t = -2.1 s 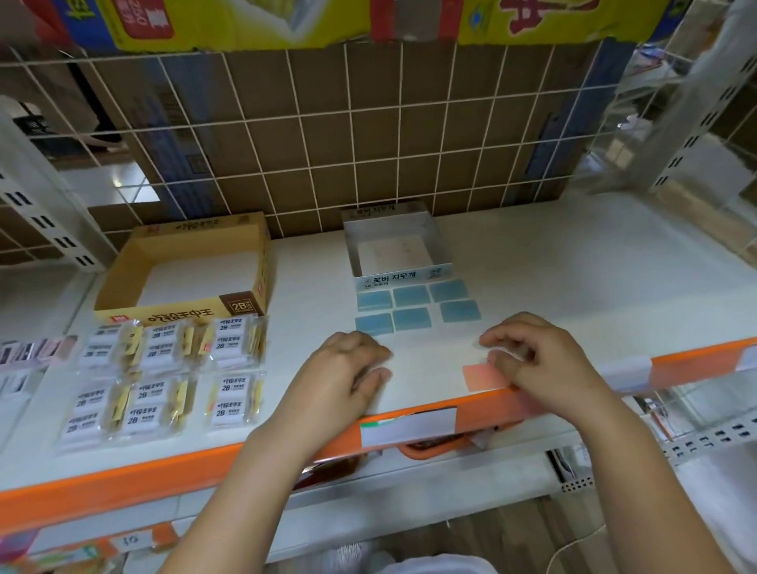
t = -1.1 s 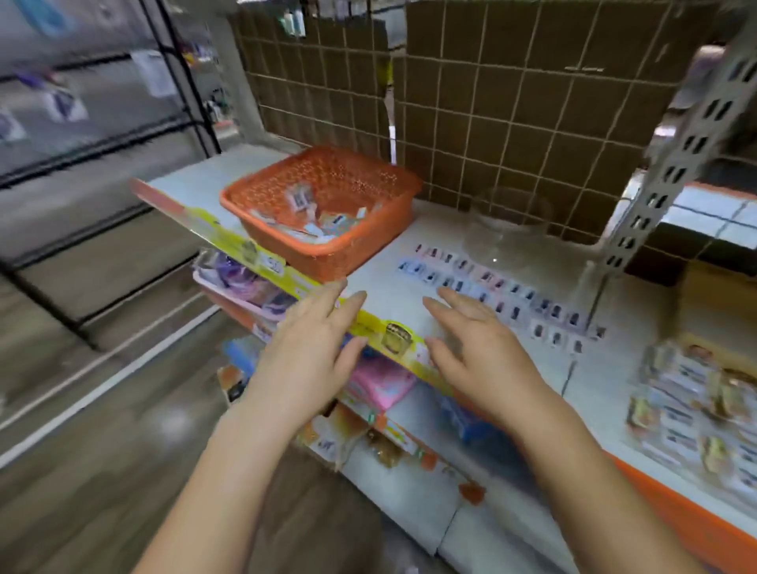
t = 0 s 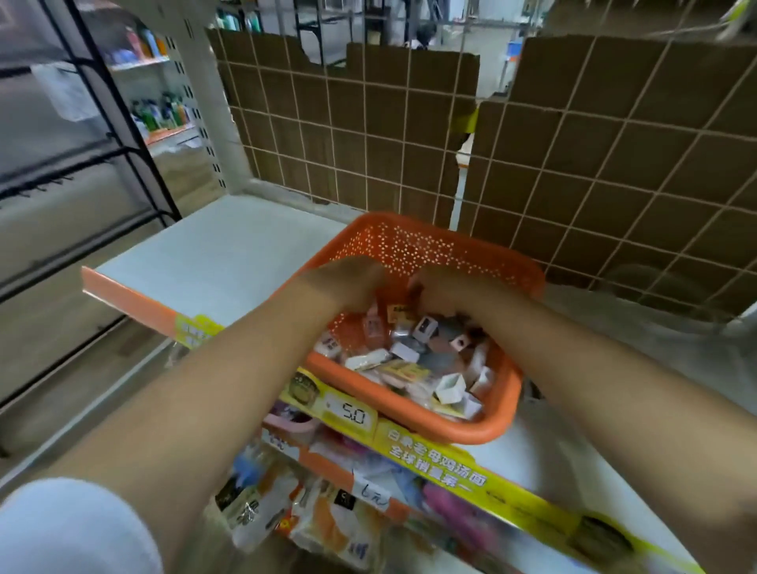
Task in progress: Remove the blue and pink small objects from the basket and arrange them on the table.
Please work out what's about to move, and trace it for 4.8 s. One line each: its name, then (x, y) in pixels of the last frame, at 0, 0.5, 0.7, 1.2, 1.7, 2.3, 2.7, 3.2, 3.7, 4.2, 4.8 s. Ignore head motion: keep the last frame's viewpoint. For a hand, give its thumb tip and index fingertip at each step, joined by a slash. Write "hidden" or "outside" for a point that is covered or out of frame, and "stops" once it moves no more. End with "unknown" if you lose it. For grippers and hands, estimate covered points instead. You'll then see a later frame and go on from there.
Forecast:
pink pencil sharpener: (385, 305) (380, 296) (383, 283) (427, 290) (595, 347) outside outside outside outside outside hidden
wrapped white 2B eraser: (400, 314) (412, 305) (421, 296) (473, 300) (707, 355) outside outside outside stops
left hand: (367, 301)/(387, 292) (385, 296)/(386, 291) (393, 278)/(398, 272) (435, 292)/(449, 277) (601, 381)/(614, 335) outside outside outside outside outside outside
right hand: (417, 310)/(404, 302) (417, 314)/(408, 300) (431, 300)/(413, 282) (501, 308)/(484, 289) (742, 385)/(722, 313) outside outside outside outside outside outside

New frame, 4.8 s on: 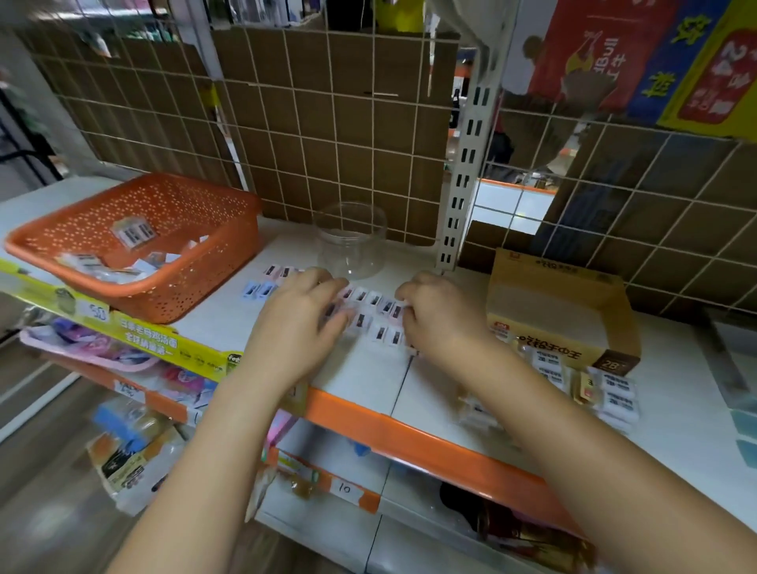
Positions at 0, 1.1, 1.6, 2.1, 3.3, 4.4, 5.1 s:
wrapped white 2B eraser: (134, 232) hidden hidden (151, 223) (290, 296) (337, 329) (546, 377)
white pencil sharpener: hidden hidden (139, 219) (114, 199) (366, 278) (401, 364) hidden
left hand: (351, 307)/(341, 288) (148, 237)/(159, 223) unknown
right hand: (413, 307)/(398, 297) (191, 229)/(195, 225) (208, 245)/(186, 243) (185, 227)/(178, 207) (375, 308)/(378, 273) (397, 372)/(412, 360) (563, 370)/(563, 349)

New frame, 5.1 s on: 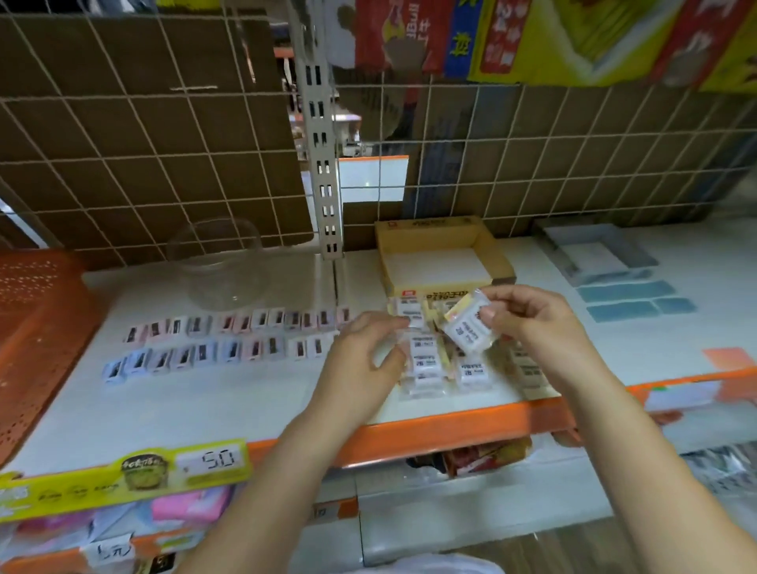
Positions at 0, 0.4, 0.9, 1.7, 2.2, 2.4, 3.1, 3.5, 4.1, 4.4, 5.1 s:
wrapped white 2B eraser: (468, 324) (474, 354) hidden hidden hidden hidden hidden hidden (477, 357) stops
wrapped white 2B eraser: hidden hidden hidden hidden hidden hidden outside outside (139, 371) (221, 389) (227, 389)
pale lilac pencil sharpener: hidden hidden hidden hidden outside outside outside outside (246, 305) (323, 354) (323, 373)
left hand: (403, 339)/(413, 315) (419, 360)/(419, 344) (401, 354)/(395, 337) outside unknown
right hand: (478, 312)/(472, 294) (464, 339)/(455, 332) (449, 326)/(437, 321) outside outside outside outside outside (244, 323)/(239, 290) (310, 377)/(308, 347) (315, 391)/(327, 378)

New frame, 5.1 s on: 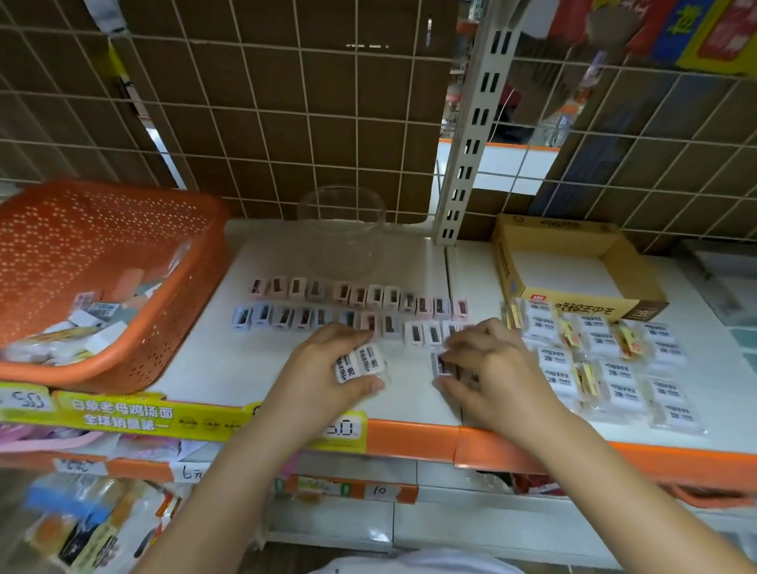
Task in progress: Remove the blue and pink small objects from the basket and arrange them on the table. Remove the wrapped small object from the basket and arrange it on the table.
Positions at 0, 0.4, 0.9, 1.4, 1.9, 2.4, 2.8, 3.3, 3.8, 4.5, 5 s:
wrapped white 2B eraser: (360, 362) (401, 358) (577, 360) (680, 397) (675, 397) stops
pale lavender pencil sharpener: (86, 315) (86, 315) (86, 315) (86, 315) (86, 315) (86, 315) (86, 315) (86, 315) (71, 305) (66, 269) (304, 313)
flat blue eraser: hidden hidden hidden hidden hidden hidden hidden hidden (87, 311) (63, 243) (403, 280)
left hand: (384, 377)/(375, 318) (429, 388)/(410, 272) (500, 364)/(500, 332) (578, 377)/(554, 371) (572, 368)/(547, 349) (324, 373)/(311, 351) outside (68, 307)/(89, 283) (76, 311)/(76, 294) (83, 287)/(99, 250) (337, 327)/(300, 305)
right hand: (435, 381)/(443, 370) (403, 357)/(403, 331) (577, 374)/(583, 346) (679, 398)/(690, 362) (684, 367)/(651, 349) (405, 341)/(387, 328) (148, 290)/(150, 282) (99, 314)/(123, 315) (108, 316)/(96, 304) (84, 268)/(105, 238) (406, 297)/(405, 265)

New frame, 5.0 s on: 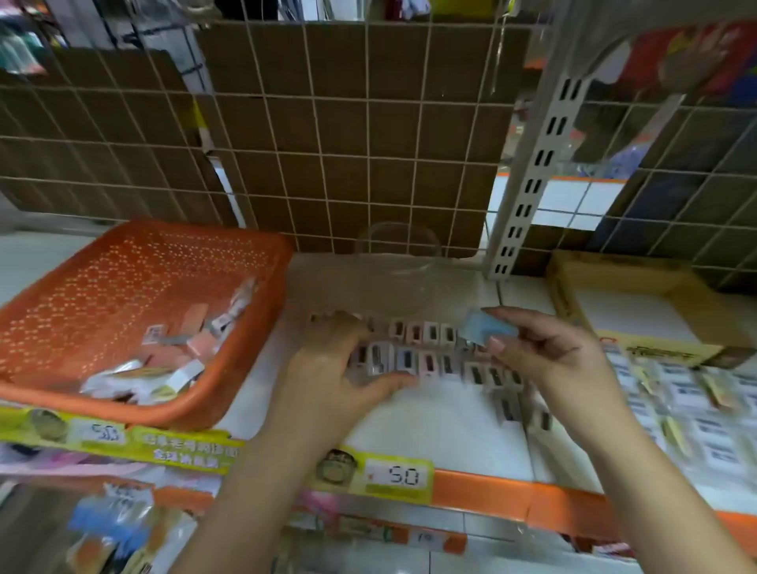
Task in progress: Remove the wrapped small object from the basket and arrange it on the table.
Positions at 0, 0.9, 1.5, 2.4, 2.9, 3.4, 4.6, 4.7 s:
pale lavender pencil sharpener: (378, 357) (485, 408) stops
flat blue eraser: (486, 329) (655, 400) outside outside outside stops
left hand: (416, 375)/(372, 349) (540, 430)/(470, 393) outside outside outside (418, 542)/(377, 476) (154, 352)/(76, 372) (156, 359)/(89, 367)
right hand: (484, 343)/(486, 313) (649, 411)/(657, 375) outside outside outside (495, 475)/(465, 427) (167, 351)/(176, 332) (170, 351)/(176, 333)

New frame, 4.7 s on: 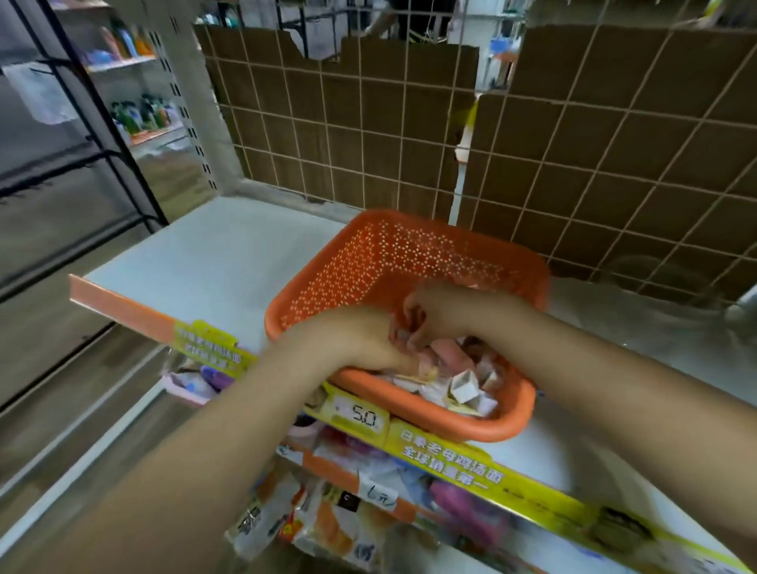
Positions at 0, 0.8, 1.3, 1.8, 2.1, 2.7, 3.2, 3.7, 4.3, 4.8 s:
wrapped white 2B eraser: (420, 369) (406, 341) (420, 309) (556, 350) (655, 411) outside outside outside outside outside
flat blue eraser: hidden (425, 300) (466, 304) (646, 360) outside outside outside outside outside outside
left hand: (431, 361)/(387, 358) (401, 348)/(421, 310) (396, 310)/(410, 291) (559, 370)/(557, 339) (663, 409)/(737, 388) outside outside outside outside outside
right hand: (408, 348)/(407, 329) (423, 298)/(420, 299) (466, 298)/(465, 300) (628, 360)/(644, 332) outside outside outside outside outside outside

